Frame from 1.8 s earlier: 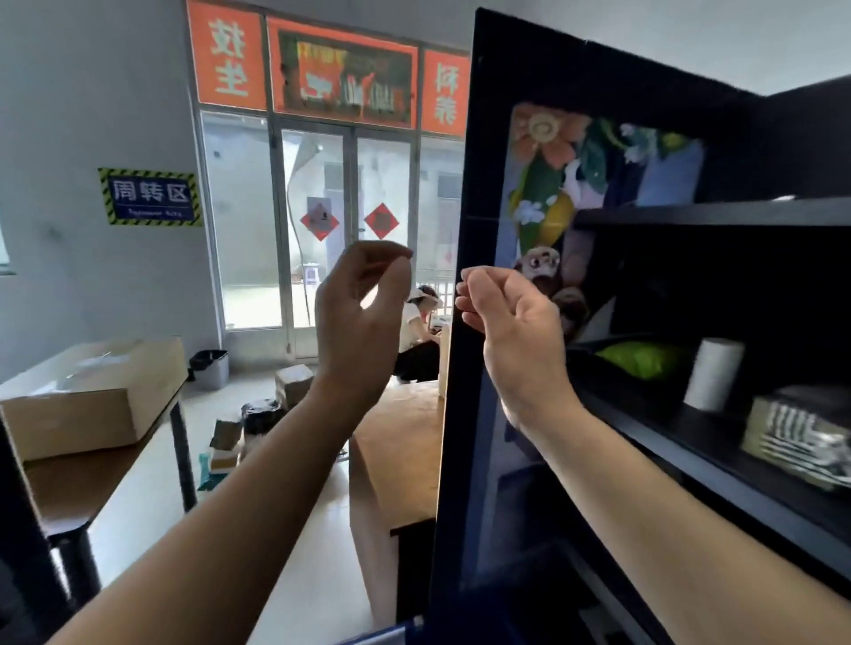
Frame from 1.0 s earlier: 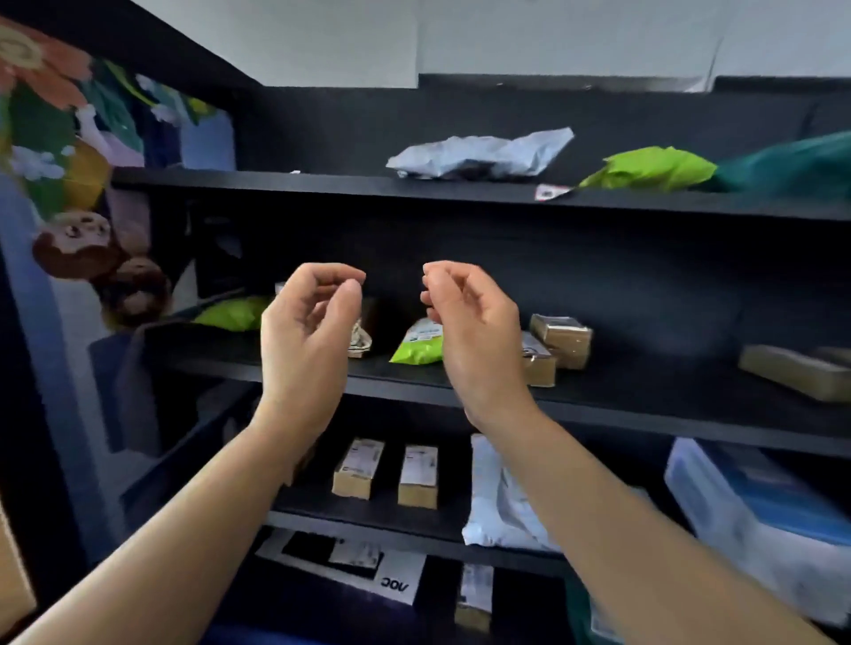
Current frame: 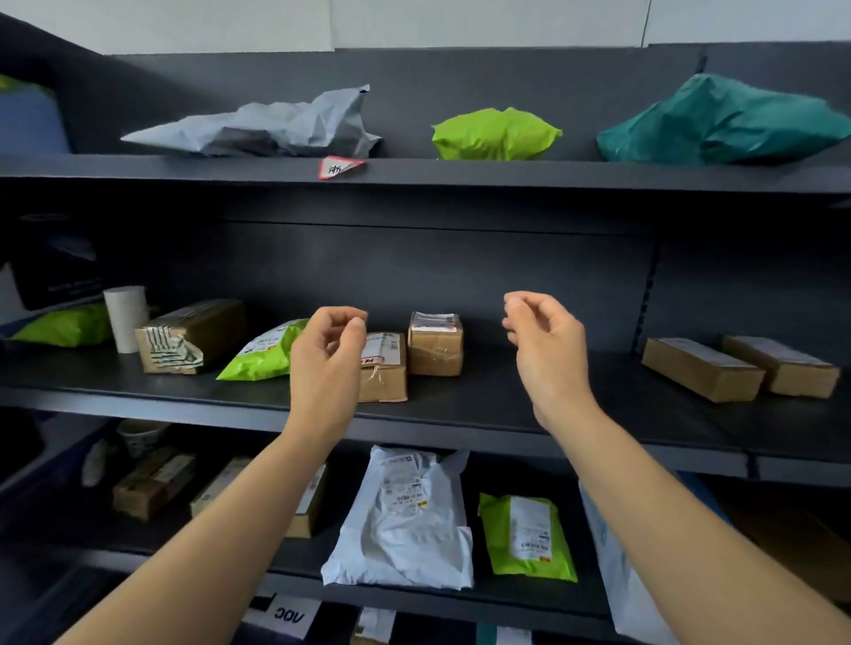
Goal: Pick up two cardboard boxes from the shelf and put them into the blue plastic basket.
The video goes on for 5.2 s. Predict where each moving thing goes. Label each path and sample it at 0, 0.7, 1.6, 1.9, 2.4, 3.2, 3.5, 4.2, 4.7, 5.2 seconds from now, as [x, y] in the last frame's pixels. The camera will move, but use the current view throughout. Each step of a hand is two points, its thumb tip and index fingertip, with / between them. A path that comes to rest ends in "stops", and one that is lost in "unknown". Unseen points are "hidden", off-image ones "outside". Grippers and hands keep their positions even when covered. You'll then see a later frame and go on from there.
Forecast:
flat cardboard box with white label: [382, 367] [379, 366] [443, 370] [470, 370] [458, 378] outside outside outside outside outside
chunky taped cardboard box with scribbled label: [435, 343] [434, 340] [504, 351] [540, 354] [537, 363] [166, 452] outside outside outside outside
left hand: [355, 317]/[368, 314] [365, 336]/[359, 343] [442, 348]/[443, 352] [467, 347]/[462, 337] [440, 359]/[429, 335] outside outside outside outside outside
right hand: [512, 297]/[501, 294] [455, 306]/[474, 316] [517, 338]/[519, 347] [555, 348]/[558, 352] [547, 348]/[533, 350] [199, 421]/[185, 410] outside outside outside outside

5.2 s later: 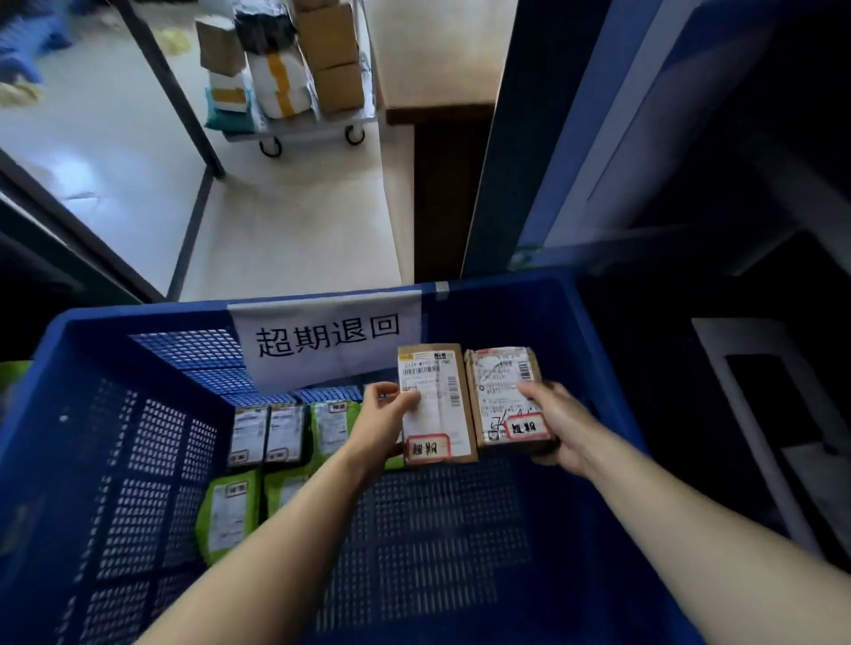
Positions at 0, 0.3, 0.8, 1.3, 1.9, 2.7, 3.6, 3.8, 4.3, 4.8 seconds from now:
flat cardboard box with white label: [436, 404] [444, 423] [447, 414] [442, 422] stops
chunky taped cardboard box with scribbled label: [508, 396] [496, 418] [481, 404] stops
left hand: [415, 391]/[404, 389] [429, 416]/[422, 411] [438, 421]/[437, 409] [443, 394]/[445, 390] outside unknown
right hand: [518, 386]/[520, 386] [503, 410]/[501, 409] [487, 414]/[497, 399] [469, 382]/[463, 385] [477, 18]/[440, 39] unknown

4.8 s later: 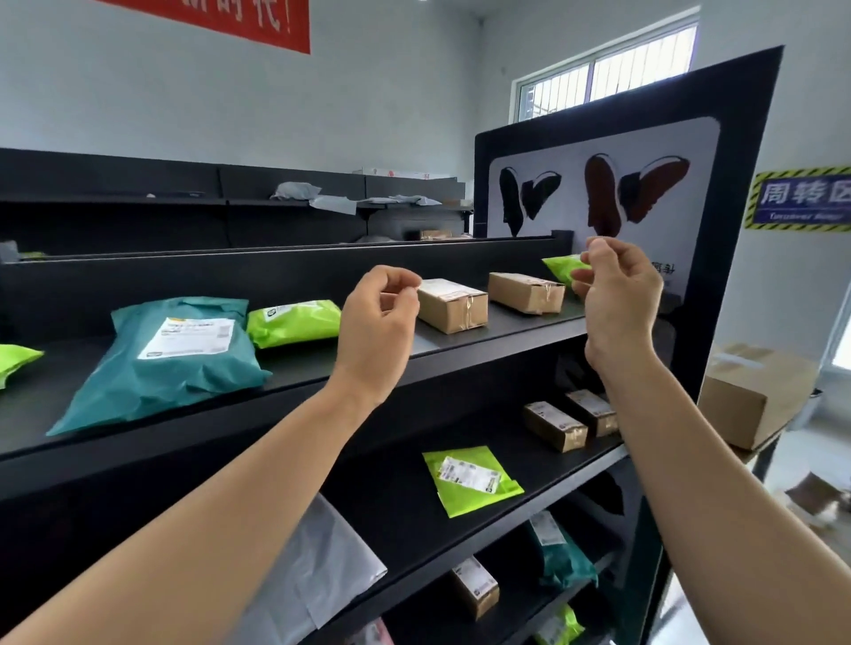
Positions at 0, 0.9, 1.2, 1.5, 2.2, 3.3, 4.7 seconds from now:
small cardboard box with red-bordered sticker: [451, 305] [456, 301] [473, 301] [480, 298] [467, 283] outside outside
small cardboard box with red-bordered sticker: [525, 293] [523, 291] [514, 296] [533, 295] [536, 291] hidden outside
left hand: [409, 287]/[426, 281] [460, 290]/[441, 291] [470, 292]/[459, 296] [463, 292]/[457, 282] [443, 287]/[443, 266] outside outside
right hand: [599, 240]/[586, 239] [533, 281]/[538, 289] [519, 287]/[521, 293] [552, 281]/[552, 281] [538, 288]/[546, 294] unknown

